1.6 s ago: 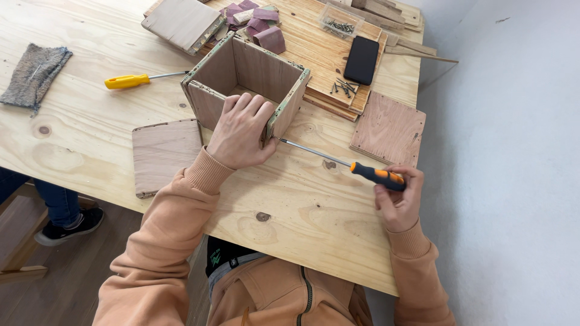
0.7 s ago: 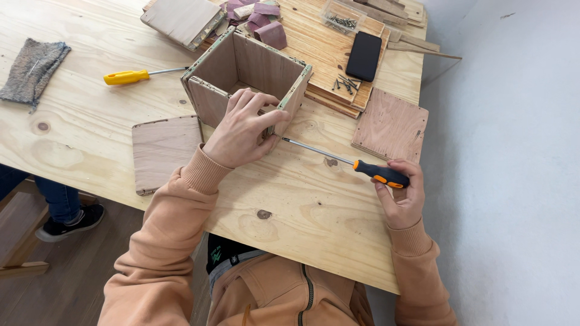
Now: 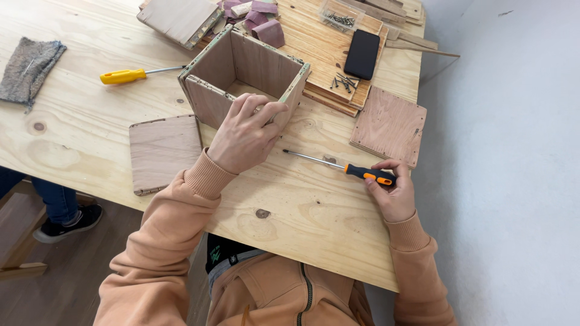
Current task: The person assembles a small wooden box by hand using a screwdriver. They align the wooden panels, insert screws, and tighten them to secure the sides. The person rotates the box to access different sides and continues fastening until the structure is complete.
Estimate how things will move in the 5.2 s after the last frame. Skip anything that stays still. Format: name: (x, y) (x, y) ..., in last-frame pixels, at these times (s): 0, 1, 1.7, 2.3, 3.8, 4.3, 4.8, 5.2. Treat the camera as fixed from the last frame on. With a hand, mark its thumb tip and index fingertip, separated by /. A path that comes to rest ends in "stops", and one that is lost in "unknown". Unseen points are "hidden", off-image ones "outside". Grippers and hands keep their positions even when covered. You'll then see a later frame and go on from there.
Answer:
left hand: (280, 131)/(273, 134) (340, 85)/(348, 82) (277, 136)/(257, 111) (271, 145)/(270, 115) stops
right hand: (369, 177)/(381, 167) (353, 194)/(358, 170) (368, 176)/(365, 169) (371, 175)/(368, 169) (385, 174)/(393, 154) (379, 180)/(403, 161) (378, 182)/(404, 165) (389, 176)/(399, 164)

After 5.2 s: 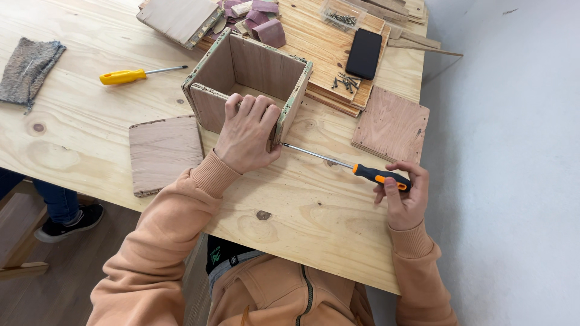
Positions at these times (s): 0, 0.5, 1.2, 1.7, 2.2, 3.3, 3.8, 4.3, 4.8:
black and orange screwdriver: (358, 169) (358, 169) (360, 175) (339, 176) (338, 176) (350, 171) stops
left hand: (273, 148)/(274, 118) (273, 147)/(272, 117) (279, 144)/(302, 117) (301, 146)/(297, 142) (343, 83)/(346, 81) (283, 134)/(277, 112) stops
right hand: (391, 178)/(401, 165) (386, 182)/(399, 167) (389, 184)/(401, 173) (366, 194)/(369, 176) (357, 193)/(358, 174) (371, 178)/(370, 167) (372, 179)/(369, 172) stops

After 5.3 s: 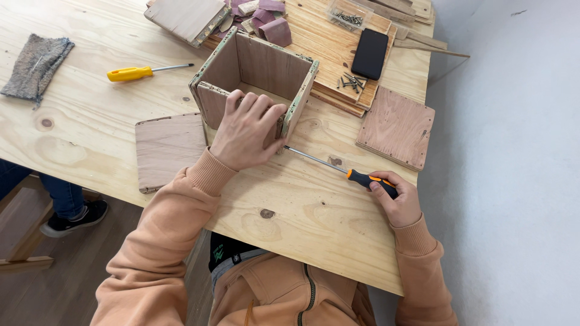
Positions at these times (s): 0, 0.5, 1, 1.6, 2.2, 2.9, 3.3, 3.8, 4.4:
left hand: (283, 141)/(283, 111) (273, 149)/(280, 110) (274, 152)/(280, 112) (280, 153)/(282, 109) (281, 151)/(282, 109) (280, 150)/(282, 109) (277, 148)/(282, 111) (275, 148)/(282, 111) (280, 152)/(281, 109)

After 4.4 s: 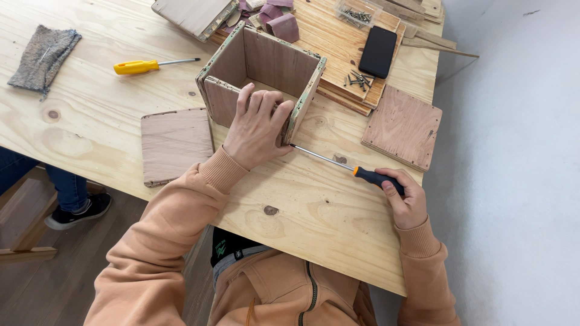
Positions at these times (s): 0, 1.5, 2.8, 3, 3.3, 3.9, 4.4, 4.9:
right hand: (385, 178)/(378, 171) (381, 182)/(390, 168) (389, 177)/(382, 176) (390, 176)/(379, 180) (391, 176)/(379, 181) (381, 181)/(378, 177) stops

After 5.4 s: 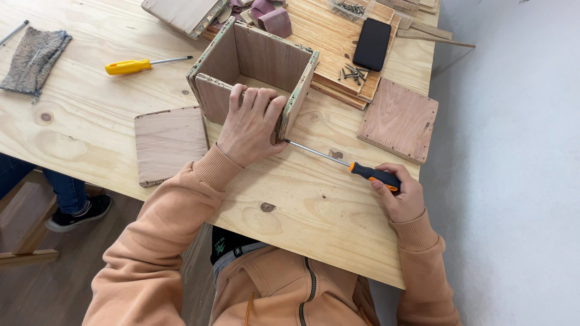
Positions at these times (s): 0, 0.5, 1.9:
black and orange screwdriver: (353, 168) (341, 177) (355, 167)
right hand: (375, 179)/(380, 166) (364, 188)/(364, 175) (373, 180)/(378, 168)

